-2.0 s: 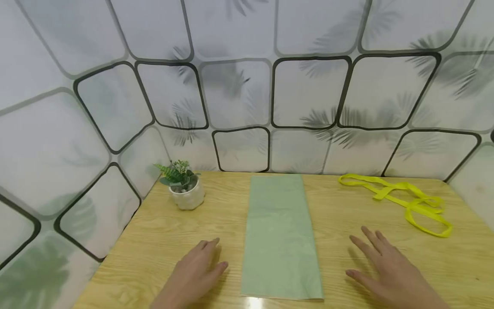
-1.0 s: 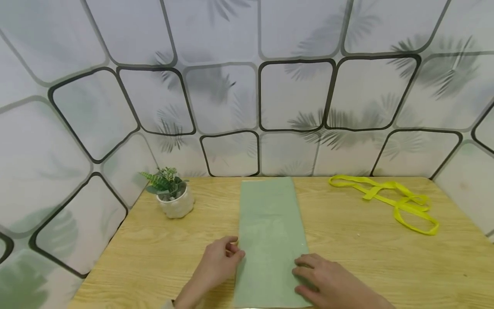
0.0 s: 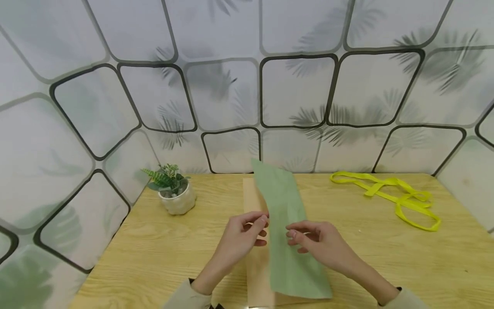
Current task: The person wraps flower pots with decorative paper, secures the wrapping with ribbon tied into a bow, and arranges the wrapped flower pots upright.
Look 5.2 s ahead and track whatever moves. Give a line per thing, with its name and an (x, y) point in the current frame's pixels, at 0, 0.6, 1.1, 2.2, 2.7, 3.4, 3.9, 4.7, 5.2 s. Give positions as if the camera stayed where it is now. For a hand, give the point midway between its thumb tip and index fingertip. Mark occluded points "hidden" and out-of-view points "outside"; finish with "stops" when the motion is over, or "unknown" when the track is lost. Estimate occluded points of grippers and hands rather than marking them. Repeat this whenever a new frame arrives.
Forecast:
green and peach wrapping paper: (284, 232) (286, 241) (285, 236) (301, 234) (291, 236) (287, 238) (297, 238) stops
left hand: (269, 217) (293, 220) (269, 255) (246, 264) (236, 264) (233, 265) (245, 267) stops
right hand: (287, 231) (289, 225) (301, 220) (361, 228) (357, 237) (354, 247) (365, 248) stops

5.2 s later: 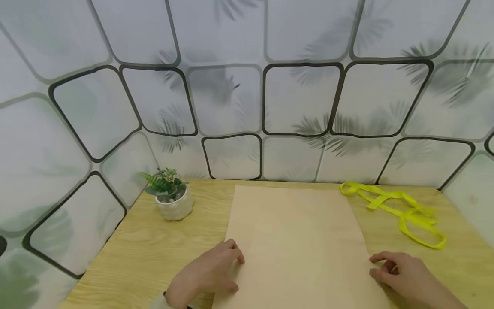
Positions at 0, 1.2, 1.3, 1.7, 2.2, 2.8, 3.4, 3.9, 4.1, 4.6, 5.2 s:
white flower pot with green plant: (174, 201) (174, 201) (174, 201) (174, 201) (174, 201) (174, 201) (174, 200) (174, 200) (175, 201) (182, 206) (182, 205)
left hand: (241, 277) (245, 279) (245, 279) (246, 280) (239, 264) (178, 215) (170, 197) (172, 199) (173, 199) (180, 207) (183, 204)
right hand: (367, 265) (360, 292) (360, 294) (362, 300) (364, 300) (364, 300) (364, 302) (367, 306) (366, 305) (369, 306) (370, 305)

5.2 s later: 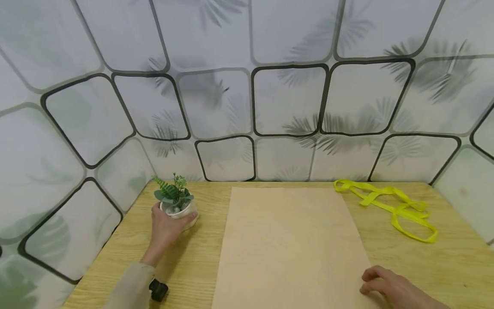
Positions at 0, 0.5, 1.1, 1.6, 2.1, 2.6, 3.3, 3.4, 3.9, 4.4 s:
white flower pot with green plant: (177, 208) (178, 208) (181, 209) (188, 209) (196, 209) (224, 213) (251, 215) (255, 215) (277, 220) (293, 219)
left hand: (178, 207) (176, 205) (179, 205) (186, 206) (196, 205) (224, 208) (252, 210) (255, 210) (275, 213) (291, 212)
right hand: (363, 301) (363, 301) (364, 301) (358, 293) stops

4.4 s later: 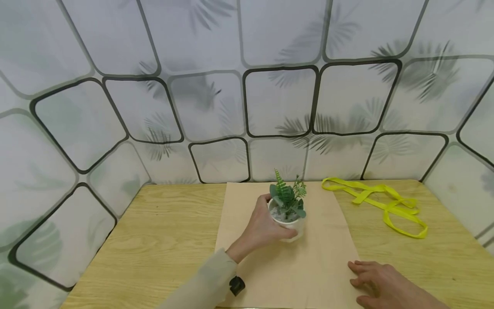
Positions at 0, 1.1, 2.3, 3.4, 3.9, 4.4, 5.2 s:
white flower pot with green plant: (286, 219) (301, 214) stops
left hand: (285, 212) (298, 208) (264, 247) (263, 247) (264, 246) (273, 218) (280, 211)
right hand: (352, 289) (351, 289) (345, 277) (307, 212) (307, 212) (307, 211) (300, 208)

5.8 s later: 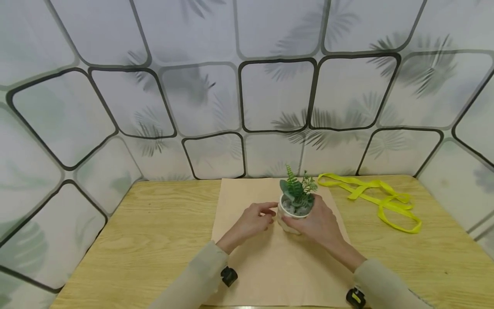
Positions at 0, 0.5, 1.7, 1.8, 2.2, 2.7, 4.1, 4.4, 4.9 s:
white flower pot with green plant: (296, 212) (304, 207) (303, 201) (303, 202) (307, 205) stops
left hand: (276, 209) (282, 207) (288, 199) (288, 198) (292, 202) (293, 203) (297, 204) stops
right hand: (296, 206) (307, 203) (310, 203) (311, 203) (314, 206) (315, 209) (314, 220) (315, 227) (312, 205)

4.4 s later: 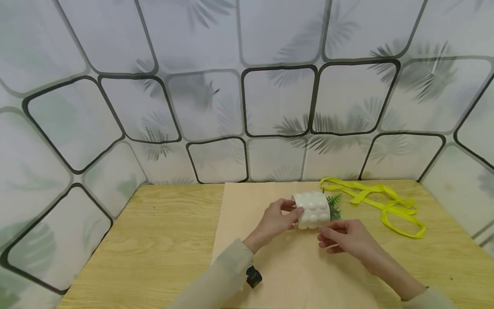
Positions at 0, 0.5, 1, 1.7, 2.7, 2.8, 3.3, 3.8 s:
green and peach wrapping paper: (283, 244) (283, 244) (283, 244) (283, 244) (280, 242) (280, 242) (274, 243) (263, 243)
white flower pot with green plant: (314, 209) (311, 210) (309, 210) (310, 210) (309, 210) (309, 210) (303, 211) (294, 214)
left hand: (300, 207) (300, 207) (296, 209) (226, 211) (221, 212) (221, 211) (214, 211) (205, 207)
right hand: (318, 230) (314, 208) (310, 210) (311, 213) (311, 215) (311, 215) (304, 214) (295, 216)

